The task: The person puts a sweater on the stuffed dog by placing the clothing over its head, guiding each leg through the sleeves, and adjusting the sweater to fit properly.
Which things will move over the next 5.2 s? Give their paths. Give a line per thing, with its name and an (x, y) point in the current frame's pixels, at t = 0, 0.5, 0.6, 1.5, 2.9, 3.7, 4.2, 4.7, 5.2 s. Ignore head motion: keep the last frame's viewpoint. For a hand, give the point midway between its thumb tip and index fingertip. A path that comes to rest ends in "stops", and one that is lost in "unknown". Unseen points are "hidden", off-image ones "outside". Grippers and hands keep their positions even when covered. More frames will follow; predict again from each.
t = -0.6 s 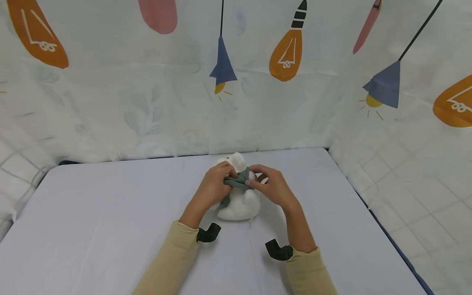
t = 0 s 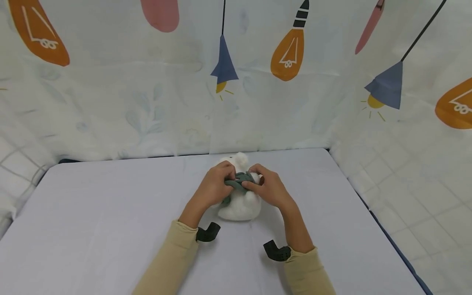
left hand: (224, 185) (225, 186) (226, 186) (228, 183) (228, 186) (228, 183) (231, 184) (231, 182) (234, 190)
right hand: (240, 180) (241, 184) (239, 185) (242, 173) (242, 175) (249, 176) (246, 177) (250, 178) (243, 184)

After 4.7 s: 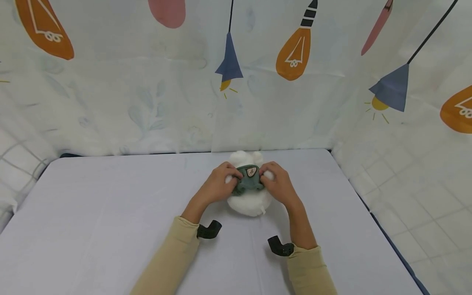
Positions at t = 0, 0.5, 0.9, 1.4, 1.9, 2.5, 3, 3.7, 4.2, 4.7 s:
right hand: (253, 177) (246, 183) (244, 185) (243, 186) (243, 184) (243, 180) (243, 177) (241, 180) (244, 178) (248, 170)

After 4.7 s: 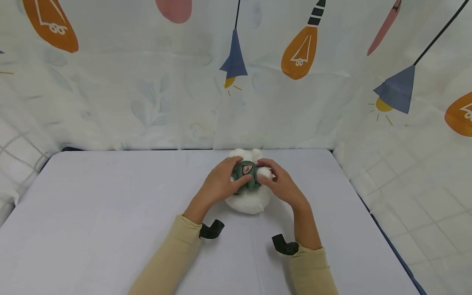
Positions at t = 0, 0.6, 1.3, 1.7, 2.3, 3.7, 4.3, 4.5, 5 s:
white stuffed dog: (247, 182) (243, 183) (241, 183) (234, 182) (237, 183) (248, 171) (245, 175) (243, 176) (243, 172)
small green sweater: (246, 176) (238, 181) (235, 181) (232, 181) (239, 180) (244, 173) (243, 182) stops
left hand: (239, 170) (238, 175) (231, 177) (218, 177) (232, 181) (230, 172) (236, 176) (231, 182) (230, 171)
right hand: (251, 169) (248, 176) (247, 179) (243, 187) (245, 189) (246, 170) (244, 179) (238, 180) (235, 182)

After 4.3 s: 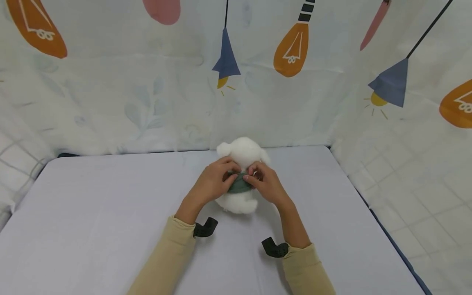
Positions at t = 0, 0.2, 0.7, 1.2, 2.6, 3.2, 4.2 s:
white stuffed dog: (241, 175) (239, 176) (239, 172) (235, 171) (235, 168) stops
left hand: (232, 176) (227, 183) (225, 172) (214, 166) (212, 195) (214, 178) (221, 173)
right hand: (240, 179) (234, 180) (231, 183) (235, 186) (234, 197) (237, 181) (234, 177)

